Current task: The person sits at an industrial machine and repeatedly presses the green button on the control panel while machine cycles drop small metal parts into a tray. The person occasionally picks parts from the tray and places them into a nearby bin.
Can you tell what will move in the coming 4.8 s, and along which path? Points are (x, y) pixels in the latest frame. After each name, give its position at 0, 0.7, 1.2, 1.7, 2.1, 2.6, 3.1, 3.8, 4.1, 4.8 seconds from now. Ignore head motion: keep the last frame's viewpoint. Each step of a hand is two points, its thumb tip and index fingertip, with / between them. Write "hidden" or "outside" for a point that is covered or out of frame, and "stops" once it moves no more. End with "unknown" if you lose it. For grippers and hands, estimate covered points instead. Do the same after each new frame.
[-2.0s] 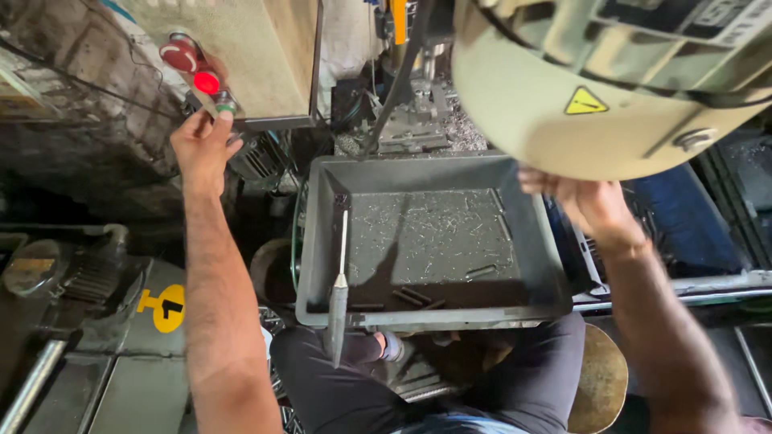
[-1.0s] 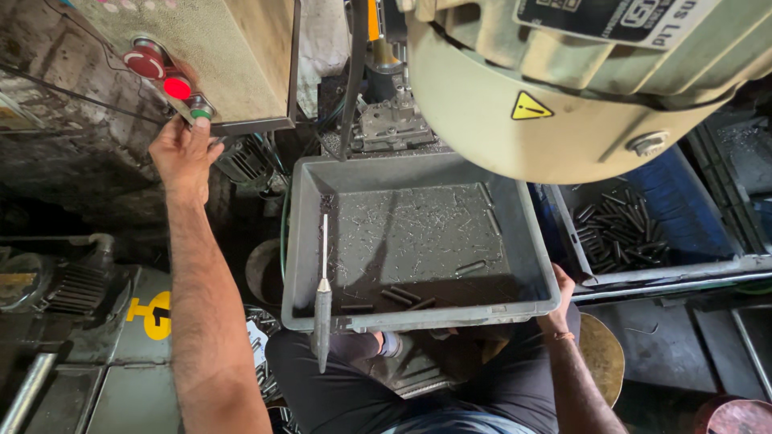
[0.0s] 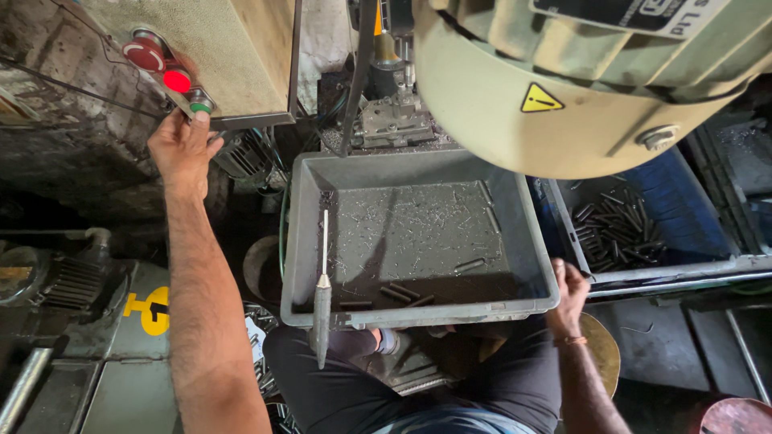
small steel pin: (469, 264) (469, 264) (469, 264) (469, 264) (469, 264) (469, 264) (469, 264) (469, 264) (469, 264) (438, 252)
left hand: (206, 107)/(200, 96) (218, 115)/(202, 93) (221, 116)/(200, 90) (219, 118)/(199, 93) (220, 121)/(200, 94) (220, 119)/(202, 94) (223, 120)/(199, 93) (222, 120)/(200, 92) (224, 122)/(202, 99) (227, 134)/(207, 108)
right hand: (555, 258)/(545, 260) (523, 99)/(519, 102) (453, 71)/(461, 73) (441, 95)/(450, 89) (482, 43)/(487, 35) (484, 46)/(492, 34) (447, 87)/(455, 69) (482, 72)/(486, 62) (604, 148)/(594, 130) (460, 274)/(444, 270)

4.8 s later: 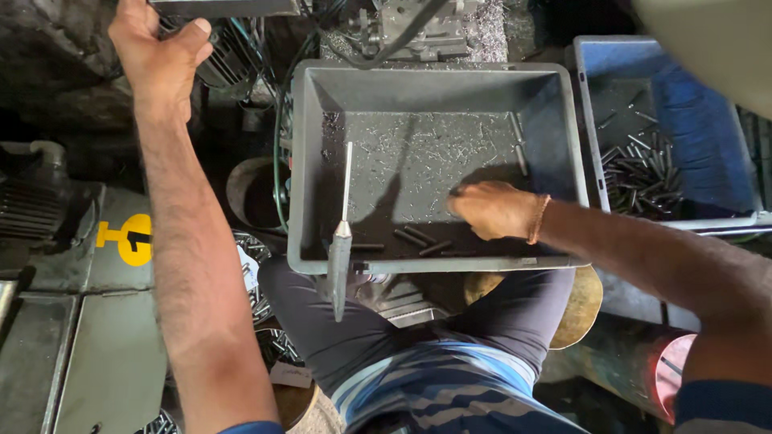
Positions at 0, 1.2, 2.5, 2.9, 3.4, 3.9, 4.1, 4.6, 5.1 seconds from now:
gray plastic tray: (435, 168) (464, 182) (445, 168) stops
gray-handled metal rod tool: (344, 233) (306, 160) (338, 221) stops
small bunch of steel pins: hidden hidden (413, 115) (400, 109) (462, 137) (461, 13) outside hidden hidden
left hand: (205, 23)/outside (324, 240)/(286, 202) (368, 299)/(289, 241) (296, 302)/(231, 268) (162, 142)/(121, 110) outside outside outside outside
right hand: (479, 217)/(460, 211) (554, 242)/(564, 201) (496, 202)/(488, 172) (420, 127)/(410, 117) (451, 143)/(446, 123) outside outside outside outside

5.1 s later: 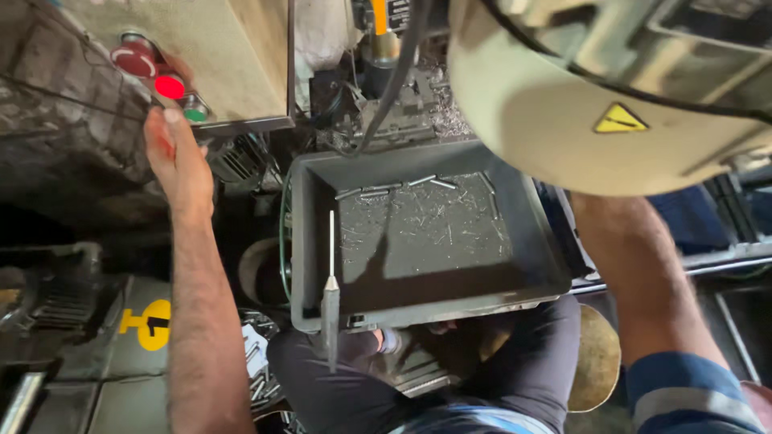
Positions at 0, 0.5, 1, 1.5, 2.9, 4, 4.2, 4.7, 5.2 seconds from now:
left hand: (168, 108)/(157, 96) (175, 110)/(161, 97) (191, 116)/(165, 101) (200, 112)/(160, 91) (199, 111)/(187, 96) (197, 109)/(192, 101) stops
right hand: (498, 50)/(498, 53) (496, 44)/(497, 51) (488, 44)/(490, 56) (487, 42)/(488, 57) (575, 168)/(563, 153) (563, 237)/(546, 235) (559, 238)/(543, 239) (591, 234)/(577, 230) (579, 168)/(569, 165)

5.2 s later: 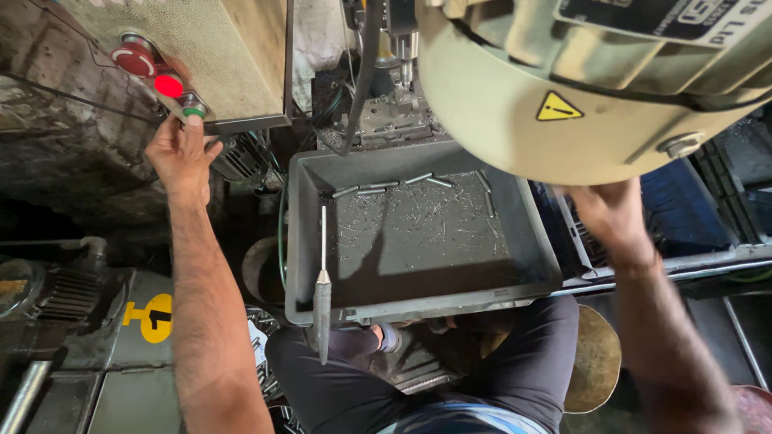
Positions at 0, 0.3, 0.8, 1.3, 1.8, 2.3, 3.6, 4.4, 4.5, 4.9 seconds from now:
short steel pin: (372, 190) (372, 190) (372, 190) (372, 190) (372, 190) (372, 190) (372, 190) (382, 199) (399, 190) (410, 141)
right hand: (569, 165)/(559, 162) (477, 70)/(475, 69) (410, 43)/(417, 43) (451, 73)/(458, 70) (465, 59)/(462, 55) (456, 61)/(453, 56) (578, 99)/(591, 69) (384, 205)/(377, 196) (399, 200)/(394, 190) (438, 105)/(439, 94)

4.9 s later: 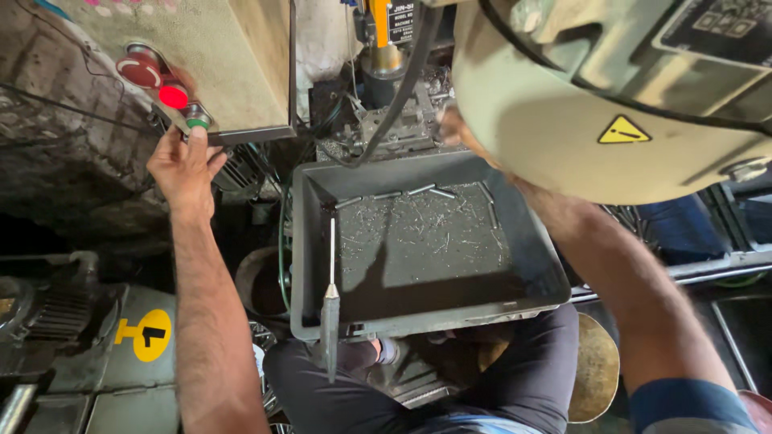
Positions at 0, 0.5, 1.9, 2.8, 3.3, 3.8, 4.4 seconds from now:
short steel pin: (414, 152) (427, 91) hidden hidden hidden hidden hidden
right hand: (444, 117)/(444, 106) (404, 94)/(409, 91) (485, 71)/(480, 69) (467, 66)/(462, 64) (472, 54)/(466, 53) (479, 51)/(472, 49) (461, 65)/(456, 67)

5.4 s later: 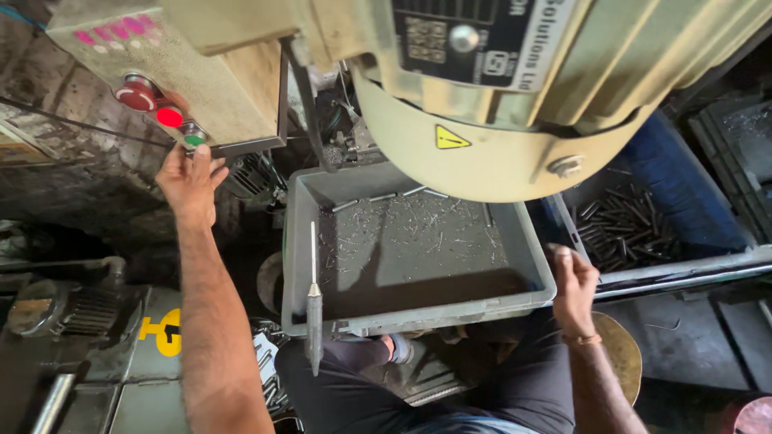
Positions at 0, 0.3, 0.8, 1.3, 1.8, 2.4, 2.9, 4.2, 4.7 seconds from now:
left hand: (203, 137)/(196, 125) (205, 139)/(196, 127) (210, 141)/(197, 128) (200, 140)/(194, 131) (200, 137)/(187, 121) (210, 141)/(193, 120) (215, 150)/(195, 125) (220, 154)/(197, 128) (219, 155)/(197, 128)
right hand: (562, 248)/(546, 245) (526, 266)/(521, 256) (513, 281)/(517, 273) (511, 285)/(517, 270) (523, 276)/(529, 262) (457, 100)/(457, 96) (440, 90)/(440, 88) (426, 101)/(428, 99) (435, 87)/(436, 83)

